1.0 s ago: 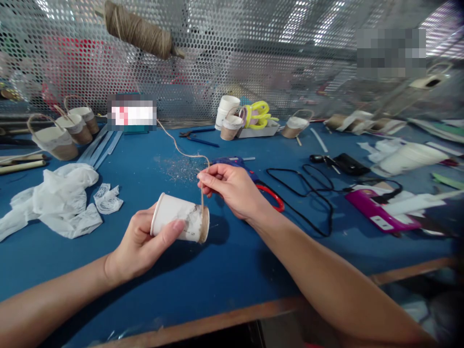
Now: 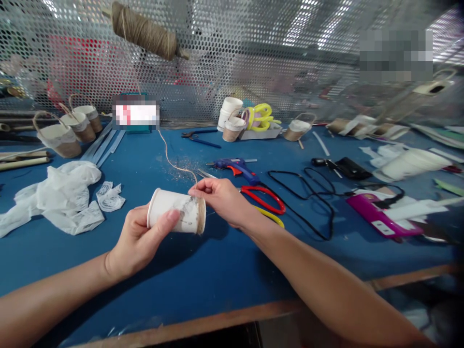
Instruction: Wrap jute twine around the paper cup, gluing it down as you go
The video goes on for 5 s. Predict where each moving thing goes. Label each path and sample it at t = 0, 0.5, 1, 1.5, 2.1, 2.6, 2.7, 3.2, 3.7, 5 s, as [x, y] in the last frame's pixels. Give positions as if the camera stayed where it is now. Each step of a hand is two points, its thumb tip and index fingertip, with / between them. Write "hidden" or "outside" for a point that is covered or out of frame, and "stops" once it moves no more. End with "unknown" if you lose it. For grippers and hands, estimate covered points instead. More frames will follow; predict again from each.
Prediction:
white printed paper cup: [178, 212] [173, 205] [171, 196] [168, 198] [171, 197] [174, 199] [176, 201] [175, 212] [176, 213] [163, 193]
blue hot glue gun: [235, 167] [235, 167] [235, 167] [235, 167] [235, 167] [235, 167] [235, 167] [235, 167] [235, 167] [232, 191]
jute twine strand: [193, 176] [180, 180] [160, 169] [165, 175] [162, 176] [162, 176] [163, 177] [152, 181] [151, 180] [135, 171]
left hand: [176, 214]/[179, 232] [173, 197]/[183, 209] [174, 201]/[178, 212] [171, 183]/[179, 192] [176, 199]/[183, 198] [178, 204]/[183, 205] [180, 209]/[185, 208] [179, 204]/[180, 225] [178, 203]/[182, 220] [165, 187]/[167, 202]
right hand: [187, 192]/[190, 195] [185, 202]/[189, 197] [191, 189]/[197, 199] [189, 204]/[194, 207] [187, 203]/[197, 203] [206, 169]/[203, 182] [207, 167]/[197, 186] [188, 212]/[166, 197] [203, 177]/[181, 185] [219, 204]/[221, 209]

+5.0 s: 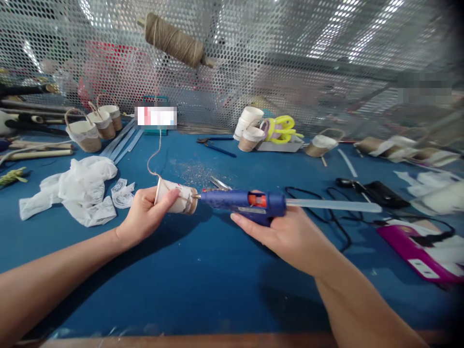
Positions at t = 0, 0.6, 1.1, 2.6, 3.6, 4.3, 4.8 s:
blue hot glue gun: [248, 204] [247, 208] [247, 208] [257, 208] [254, 212] [256, 214] [257, 210]
left hand: [179, 191]/[179, 207] [178, 193]/[180, 207] [178, 194]/[177, 209] [181, 202]/[177, 220] [181, 197]/[178, 214] [179, 198]/[178, 213] [181, 205]/[176, 224]
right hand: [234, 216]/[235, 221] [253, 221]/[227, 223] [252, 222]/[231, 220] [273, 218]/[239, 219] [271, 222]/[241, 223] [281, 223]/[241, 228] unknown

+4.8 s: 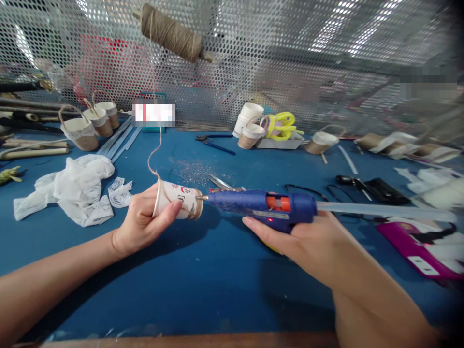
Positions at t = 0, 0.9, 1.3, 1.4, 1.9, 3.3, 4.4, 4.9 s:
white printed paper cup: [178, 201] [181, 204] [180, 203] [179, 203] [179, 202] [177, 197] [193, 228] [185, 213]
blue hot glue gun: [257, 209] [260, 200] [260, 204] [260, 205] [258, 209] [251, 177] [245, 172] [245, 172]
jute twine strand: [152, 171] [154, 171] [155, 171] [154, 171] [153, 171] [149, 169] [164, 177] [211, 187]
left hand: [179, 204]/[174, 224] [181, 207]/[170, 228] [179, 203]/[173, 224] [179, 202]/[175, 221] [179, 199]/[178, 217] [176, 196]/[176, 212] [194, 226]/[183, 246] [187, 205]/[193, 217]

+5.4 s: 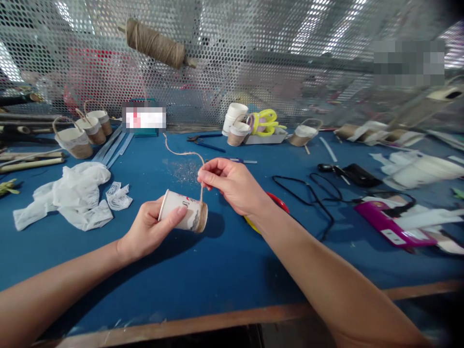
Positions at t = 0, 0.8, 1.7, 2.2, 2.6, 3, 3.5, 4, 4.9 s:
white printed paper cup: [183, 213] [181, 209] [177, 206] [177, 204] [171, 196] [174, 198] [174, 198] [179, 196] [182, 208]
jute twine strand: [202, 182] [197, 174] [187, 175] [183, 177] [165, 173] [166, 175] [166, 176] [168, 172] [162, 182]
left hand: [185, 209]/[187, 223] [179, 209]/[170, 234] [175, 200]/[179, 215] [175, 197]/[181, 212] [170, 188]/[177, 200] [174, 192]/[180, 197] [174, 195]/[179, 197] [182, 205]/[187, 209] [188, 212]/[189, 225]
right hand: [197, 174]/[201, 173] [192, 183]/[196, 183] [186, 188]/[191, 189] [188, 186]/[192, 188] [188, 204]/[191, 201] [189, 203]/[196, 203] [190, 204]/[196, 204] [199, 192]/[202, 197] [197, 196]/[182, 197]

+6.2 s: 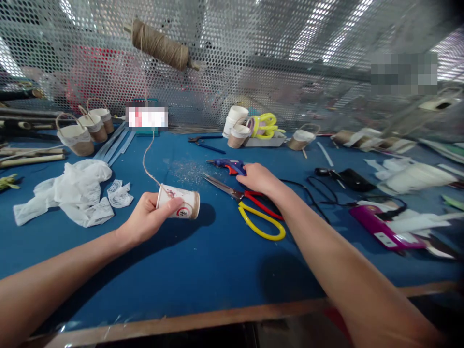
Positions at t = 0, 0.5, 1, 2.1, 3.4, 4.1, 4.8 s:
white printed paper cup: [178, 202] [176, 199] [174, 193] [175, 194] [176, 196] stops
blue hot glue gun: [233, 166] [244, 158] [239, 195] [234, 202] [237, 203] [238, 203] [242, 199]
left hand: [183, 200]/[188, 210] [181, 196]/[186, 205] [179, 191]/[181, 201] [179, 191]/[181, 205] [181, 192]/[184, 202] [181, 194]/[185, 204] [182, 200]/[184, 211]
right hand: [234, 170]/[236, 169] [235, 178]/[239, 179] [234, 205]/[225, 209] [241, 207]/[228, 214] [239, 206]/[232, 220] [247, 206]/[231, 215] [253, 207]/[231, 212]

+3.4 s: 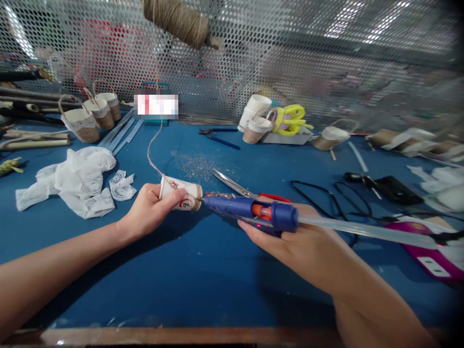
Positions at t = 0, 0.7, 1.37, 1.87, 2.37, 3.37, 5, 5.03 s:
blue hot glue gun: [254, 212] [256, 212] [261, 207] [263, 204] [263, 204] [260, 209] hidden hidden
left hand: [187, 191]/[189, 201] [187, 192]/[190, 204] [187, 199]/[188, 212] [187, 203]/[189, 216] [186, 203]/[185, 217] [186, 196]/[191, 208] [187, 207]/[181, 226] [187, 207]/[181, 226]
right hand: [257, 216]/[244, 229] [268, 217]/[244, 223] [275, 218]/[243, 219] [277, 213]/[246, 215] [279, 214]/[244, 215] [273, 221]/[243, 221] unknown

